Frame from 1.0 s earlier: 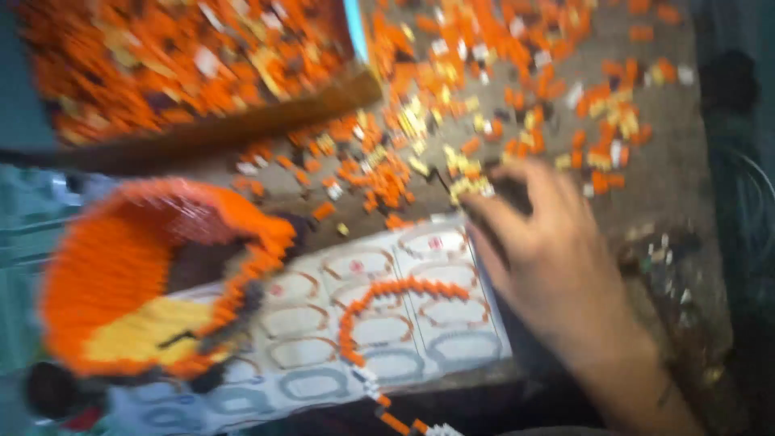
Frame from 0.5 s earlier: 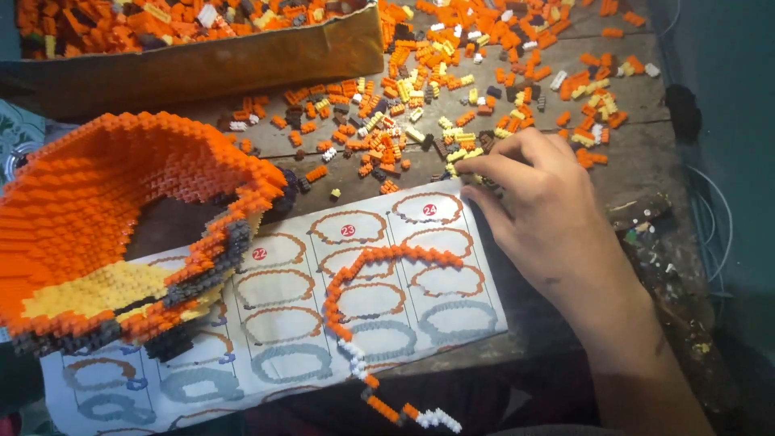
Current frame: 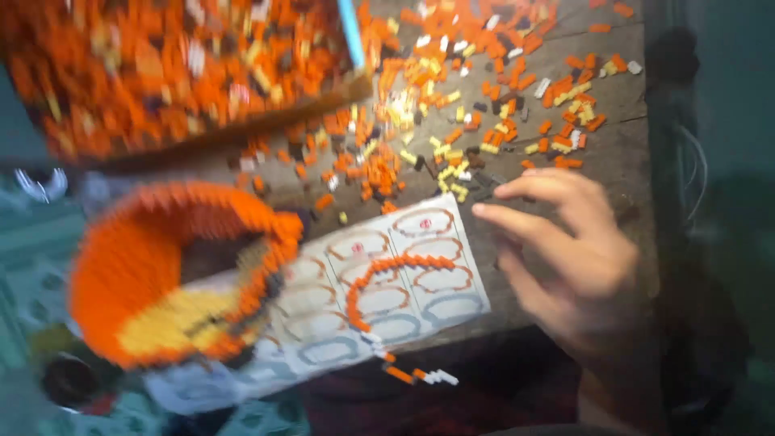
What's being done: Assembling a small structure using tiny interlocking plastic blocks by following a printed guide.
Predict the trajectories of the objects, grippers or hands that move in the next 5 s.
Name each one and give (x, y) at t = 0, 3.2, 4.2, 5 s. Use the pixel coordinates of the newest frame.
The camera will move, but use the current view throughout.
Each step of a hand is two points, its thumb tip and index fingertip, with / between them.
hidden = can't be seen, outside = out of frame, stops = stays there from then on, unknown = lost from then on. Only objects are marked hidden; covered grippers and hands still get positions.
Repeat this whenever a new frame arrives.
curved chain of orange, white and grey blocks: (354, 303) (354, 303) (399, 309) (383, 322)
right hand: (496, 259)/(480, 222) outside (518, 309)/(516, 290) (525, 313)/(520, 297)

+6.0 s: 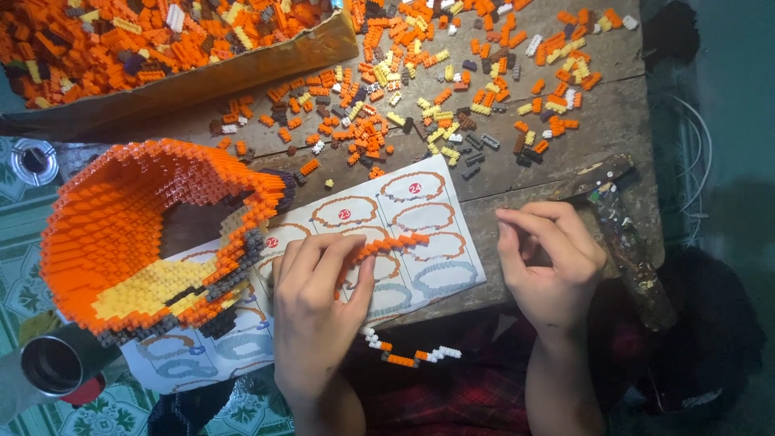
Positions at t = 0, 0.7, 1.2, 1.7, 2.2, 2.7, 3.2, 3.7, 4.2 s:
curved chain of orange, white and grey blocks: (373, 248) (382, 244) (389, 246) (395, 243) (392, 246) (389, 246) (390, 230) (374, 331) (367, 336)
left hand: (368, 265)/(362, 238) (372, 261)/(366, 244) (377, 259)/(373, 239) (378, 262)/(381, 237) (385, 257)/(379, 238) (396, 254)/(376, 247) (388, 248)/(375, 213) (392, 243)/(383, 235) (411, 246)/(403, 242)
right hand: (505, 226)/(503, 212) (461, 254)/(457, 240) (444, 277)/(434, 246) (461, 279)/(454, 268) (462, 278)/(454, 265) (472, 251)/(469, 236) (569, 159)/(561, 146) (547, 55)/(542, 47) (445, 239)/(439, 240)

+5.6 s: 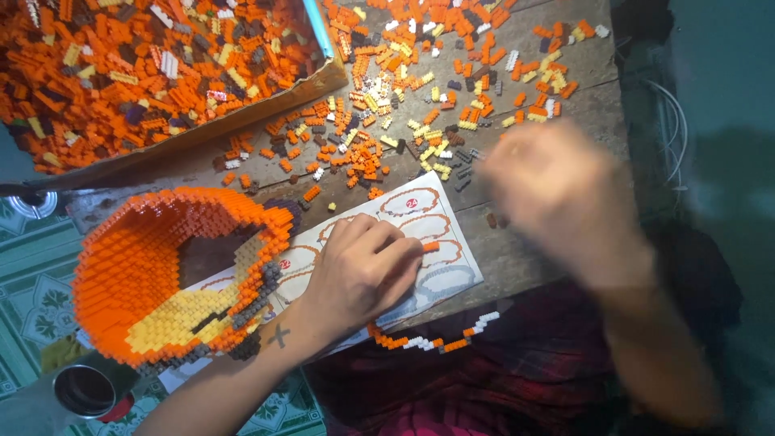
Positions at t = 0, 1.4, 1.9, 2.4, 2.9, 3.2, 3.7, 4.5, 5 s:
curved chain of orange, white and grey blocks: (380, 337) (364, 337) (362, 338) (361, 337) (359, 341) (357, 343) (361, 337) stops
small orange brick: hidden hidden hidden hidden hidden hidden (464, 247) (453, 263) (452, 264)
left hand: (417, 259)/(415, 251) (423, 262)/(417, 259) (422, 262)/(417, 260) (414, 269)/(417, 258) stops
right hand: (496, 176)/(488, 169) (447, 265)/(444, 267) (445, 262)/(443, 265) (447, 280)/(442, 265) (392, 192)/(391, 185) (379, 178)/(381, 174) (472, 267)/(467, 253) (462, 277)/(461, 266) (462, 279)/(460, 269)

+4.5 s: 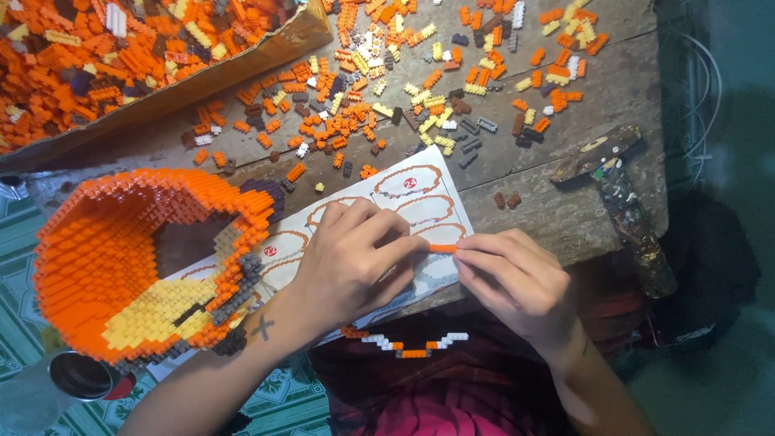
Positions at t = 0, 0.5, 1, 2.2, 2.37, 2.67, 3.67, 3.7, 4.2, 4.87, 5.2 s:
small orange brick: hidden hidden hidden hidden hidden hidden (547, 103) (541, 113) (459, 247) (454, 252) (453, 252)
left hand: (412, 262)/(423, 244) (413, 260)/(421, 245) (389, 229)/(407, 202) (426, 258)/(440, 240) (424, 258)/(439, 241) (426, 256)/(438, 239) (424, 256)/(436, 240) (424, 257)/(437, 241) (418, 266)/(441, 243) stops
right hand: (460, 263)/(460, 252) (460, 265)/(458, 255) (457, 264)/(455, 253) (504, 198)/(513, 181) (563, 112)/(553, 84) (574, 56)/(564, 45) (567, 94)/(561, 81) (550, 124)/(544, 111) (469, 266)/(465, 252) (460, 271)/(458, 260) (461, 272)/(457, 257)

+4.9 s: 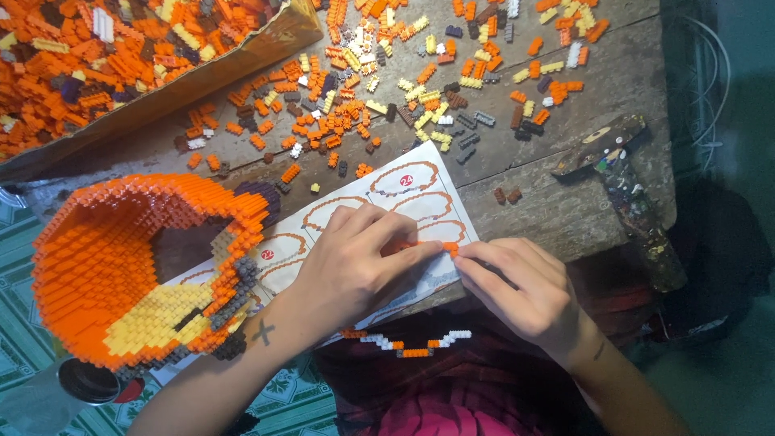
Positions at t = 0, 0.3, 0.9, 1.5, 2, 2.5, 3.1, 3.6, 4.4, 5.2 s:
right hand: (462, 271)/(459, 261) (462, 272)/(459, 257) (461, 275)/(454, 259) (457, 268)/(455, 255) (460, 271)/(457, 255) (460, 274)/(454, 254) (463, 272)/(456, 256) (461, 273)/(455, 255) (588, 121)/(576, 104) (575, 114)/(567, 90)

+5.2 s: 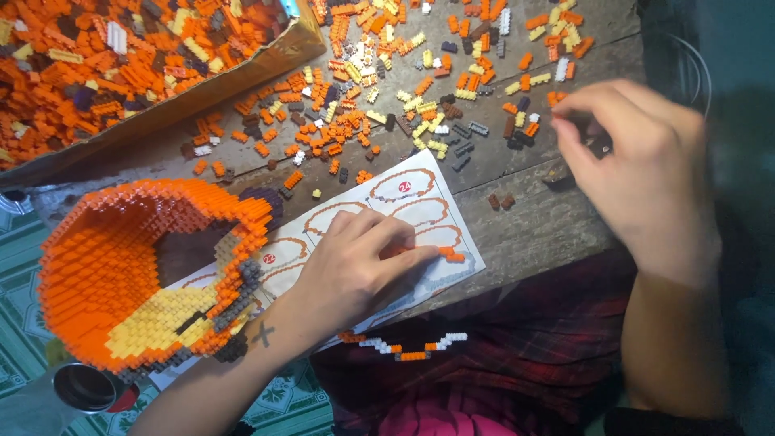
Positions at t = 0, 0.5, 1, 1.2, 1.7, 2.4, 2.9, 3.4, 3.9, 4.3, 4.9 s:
small orange brick: (555, 114) (472, 261) (470, 265) (469, 268) (465, 266) (464, 267) (464, 265) (462, 263) (465, 263) stops
small orange brick: (293, 179) (293, 179) (293, 179) (293, 179) (293, 179) (293, 179) (293, 179) (293, 179) (293, 179) (375, 195) (494, 256)
left hand: (421, 268)/(437, 252) (420, 271)/(438, 252) (421, 271)/(438, 252) (419, 271)/(438, 251) (419, 272)/(440, 252) (419, 274)/(441, 252) (418, 275)/(441, 252) (418, 275)/(437, 253) (409, 276)/(414, 243) (412, 274)/(429, 251) (422, 269)/(439, 249)
right hand: (567, 128)/(558, 106) (485, 275)/(479, 260) (478, 282)/(476, 270) (473, 285)/(474, 276) (469, 281)/(471, 275) (472, 282)/(472, 272) (472, 284)/(469, 268) (472, 283)/(467, 266) (335, 215)/(320, 189) (392, 214)/(380, 187) (502, 277)/(498, 261)

